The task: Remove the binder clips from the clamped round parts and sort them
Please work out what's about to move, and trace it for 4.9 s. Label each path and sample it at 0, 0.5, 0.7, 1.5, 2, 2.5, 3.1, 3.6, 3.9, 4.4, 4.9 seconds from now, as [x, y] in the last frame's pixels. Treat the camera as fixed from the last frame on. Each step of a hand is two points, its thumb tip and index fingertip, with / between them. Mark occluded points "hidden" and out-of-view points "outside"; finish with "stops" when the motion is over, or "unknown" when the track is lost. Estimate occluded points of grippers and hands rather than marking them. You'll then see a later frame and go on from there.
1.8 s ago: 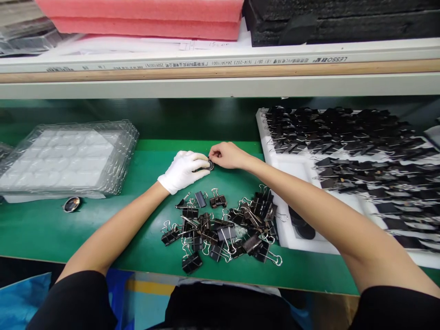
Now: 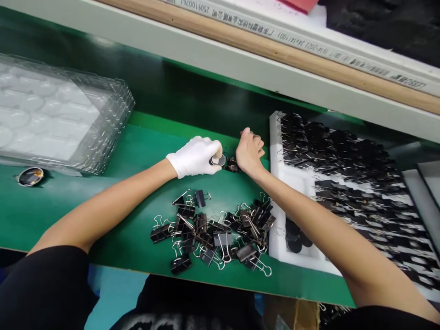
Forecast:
round part with grey disc: [219, 159] [221, 160] [223, 162] [217, 154] [215, 158] [215, 161] [227, 164] [230, 165] [233, 166] [233, 164] [233, 159]
black binder clip: [232, 165] [233, 165] [233, 165] [223, 150] [220, 151] [217, 155] [223, 162] [226, 165] [229, 166] [229, 166] [229, 160]
black binder clip: [200, 198] [200, 198] [200, 198] [200, 198] [226, 171] [239, 169] [236, 166] [236, 167] [235, 167] [236, 163] [241, 161]
left hand: [216, 164]/[215, 159] [219, 166]/[222, 157] [220, 167]/[223, 158] [220, 161]/[212, 146] [209, 152]/[221, 150] [204, 150]/[218, 148] [213, 159]/[213, 159] [220, 167]/[211, 166] [222, 167]/[213, 167] [221, 164]/[213, 165] [221, 139]/[210, 159]
right hand: [245, 129]/[238, 133] [253, 129]/[240, 132] [252, 130]/[240, 133] [230, 131]/[229, 134] [237, 173]/[233, 175] [245, 143]/[238, 136] [247, 133]/[243, 134] [251, 137]/[248, 138] [252, 136]/[248, 139] [253, 130]/[250, 134] [235, 168]/[239, 160]

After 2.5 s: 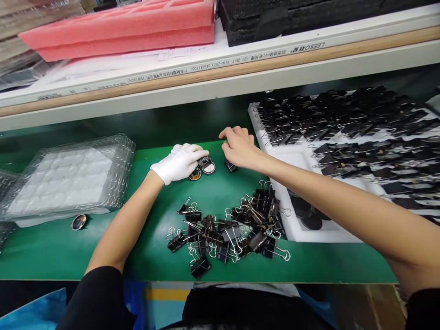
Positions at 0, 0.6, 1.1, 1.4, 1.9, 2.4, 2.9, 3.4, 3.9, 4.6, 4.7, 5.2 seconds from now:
round part with grey disc: [208, 167] [220, 165] [222, 166] [224, 165] [224, 164] [218, 160] [215, 164] [218, 161] [374, 177] [361, 177] [361, 177] [366, 175]
black binder clip: [204, 161] [211, 166] [214, 168] [217, 168] [216, 167] [208, 161] [207, 164] [211, 161] [353, 179] [341, 179] [342, 178] [348, 176]
black binder clip: [231, 166] [232, 165] [232, 166] [232, 165] [231, 162] [227, 159] [223, 162] [228, 158] hidden hidden hidden hidden
left hand: [195, 161]/[208, 155] [205, 166]/[207, 166] [212, 170]/[207, 172] [214, 170]/[209, 172] [212, 168]/[208, 170] [198, 148]/[200, 167] [210, 165]/[204, 160] [208, 160]/[206, 154] [205, 157]/[208, 156] [208, 159]/[209, 158] stops
right hand: [225, 143]/[219, 139] [227, 134]/[227, 136] [233, 135]/[234, 137] [233, 134]/[234, 138] [232, 129]/[234, 133] [223, 167]/[225, 159] [221, 168]/[219, 163] [229, 163]/[225, 157] [376, 183]/[365, 175] [362, 184]/[353, 177] [361, 184]/[354, 177] [367, 181]/[363, 174]

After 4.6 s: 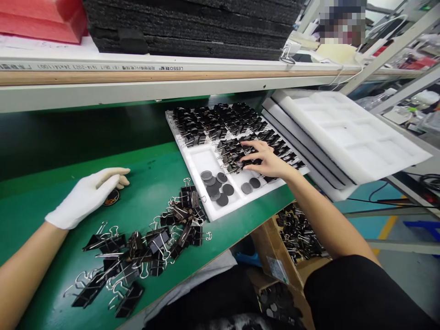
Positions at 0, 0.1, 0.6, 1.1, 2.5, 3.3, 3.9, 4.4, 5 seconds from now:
round part with grey disc: [241, 163] [242, 163] [243, 162] [165, 182] [124, 182] [124, 180] [127, 182] [127, 182] [126, 170]
black binder clip: [234, 167] [234, 166] [236, 164] [153, 189] hidden [106, 184] [106, 187] [105, 187] [110, 174]
black binder clip: hidden hidden hidden [176, 176] [138, 175] [139, 176] [142, 177] [142, 178] [139, 166]
left hand: [121, 175]/[127, 173] [121, 176]/[128, 173] [122, 176]/[128, 174] [143, 177]/[157, 187] [112, 175]/[122, 176] [123, 180]/[127, 181] [124, 184]/[131, 184] [124, 184]/[129, 184] [124, 201]/[113, 154]
right hand: [243, 167]/[238, 164] [242, 168]/[239, 164] [244, 165]/[242, 161] [184, 178]/[171, 184] [141, 150]/[148, 172] [143, 150]/[151, 174] [140, 154]/[156, 174] [141, 154]/[156, 175] [128, 177]/[133, 162]

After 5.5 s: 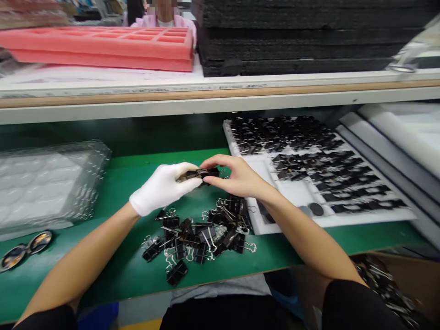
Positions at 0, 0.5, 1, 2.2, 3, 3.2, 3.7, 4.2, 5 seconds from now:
round part with grey disc: [200, 173] [313, 178] [306, 179] [310, 181] hidden hidden hidden hidden hidden
black binder clip: [190, 175] [301, 178] [295, 180] [298, 181] hidden hidden hidden hidden hidden
black binder clip: [211, 173] [325, 177] [317, 180] [323, 182] hidden hidden hidden hidden hidden
dark grey disc: hidden hidden hidden hidden [325, 208] [282, 183] [176, 186] [176, 185] [176, 183]
black binder clip: [207, 236] [207, 236] [207, 236] [207, 236] [207, 236] [207, 236] [207, 236] [207, 236] [197, 182]
left hand: [201, 180]/[199, 174] [196, 169]/[192, 157] [193, 169]/[189, 158] [193, 166]/[196, 151] [170, 185]/[170, 168] [177, 193]/[176, 178] [180, 196]/[180, 178] [180, 190]/[177, 181] [181, 189]/[176, 179]
right hand: [204, 180]/[199, 172] [319, 177]/[310, 174] [307, 182]/[299, 181] [306, 183]/[314, 169] [325, 209]/[317, 209] [286, 188]/[280, 186] [182, 187]/[180, 190] [202, 184]/[190, 183] [200, 173]/[204, 177]

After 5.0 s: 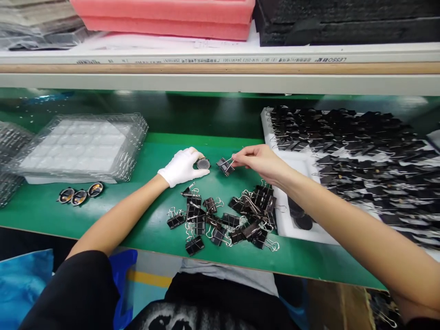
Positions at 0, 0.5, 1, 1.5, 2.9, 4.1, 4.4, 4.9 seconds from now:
round black and copper part: [203, 165] [204, 166] [210, 167] [215, 165] [210, 166] [225, 167] [226, 166] [219, 155]
dark grey disc: [203, 164] [205, 165] [210, 167] [215, 165] [211, 165] [225, 167] [226, 166] [219, 155]
black binder clip: [226, 166] [223, 163] [224, 165] [224, 165] [209, 159] [217, 170] [218, 169] [210, 157]
black binder clip: [210, 205] [210, 205] [210, 205] [210, 205] [235, 164] [235, 168] [235, 168] [229, 153]
left hand: [207, 171]/[203, 161] [208, 171]/[204, 161] [214, 174]/[208, 163] [220, 172]/[215, 162] [210, 176]/[210, 151] [222, 174]/[213, 164] [226, 175]/[213, 163] [219, 154]/[214, 158]
right hand: [231, 157]/[234, 163] [222, 141]/[235, 161] [219, 134]/[220, 135] [223, 133]/[222, 136] [239, 157]/[246, 165] [235, 131]/[234, 137] [236, 131]/[236, 136] [225, 127]/[224, 134]

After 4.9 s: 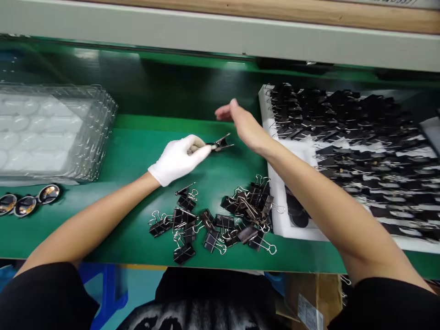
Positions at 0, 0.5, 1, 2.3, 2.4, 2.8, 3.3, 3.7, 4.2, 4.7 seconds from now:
round black and copper part: [210, 147] [217, 154] [371, 208] hidden hidden hidden hidden hidden hidden hidden
dark grey disc: [210, 146] [218, 153] [372, 207] hidden hidden hidden hidden hidden hidden hidden
black binder clip: [198, 149] [208, 156] [349, 205] hidden hidden hidden hidden hidden hidden hidden
black binder clip: [221, 143] [226, 150] [384, 207] hidden hidden hidden hidden hidden hidden hidden
round black and copper part: [49, 193] [49, 193] [49, 193] [49, 193] [50, 194] [56, 198] [164, 162] [218, 156] [221, 160] [216, 161]
dark grey disc: hidden hidden [347, 219] hidden hidden hidden [289, 185] [220, 149] [225, 152] [216, 159]
left hand: [209, 146]/[203, 150] [208, 155]/[195, 165] [208, 149]/[210, 155] [96, 178]/[103, 173] [39, 195]/[44, 193] [61, 201]/[42, 190] [166, 172]/[163, 165] [208, 160]/[216, 144] [205, 156]/[218, 140] [220, 169]/[222, 146]
right hand: [217, 110]/[214, 119] [219, 161]/[224, 157] [377, 212]/[378, 201] unknown

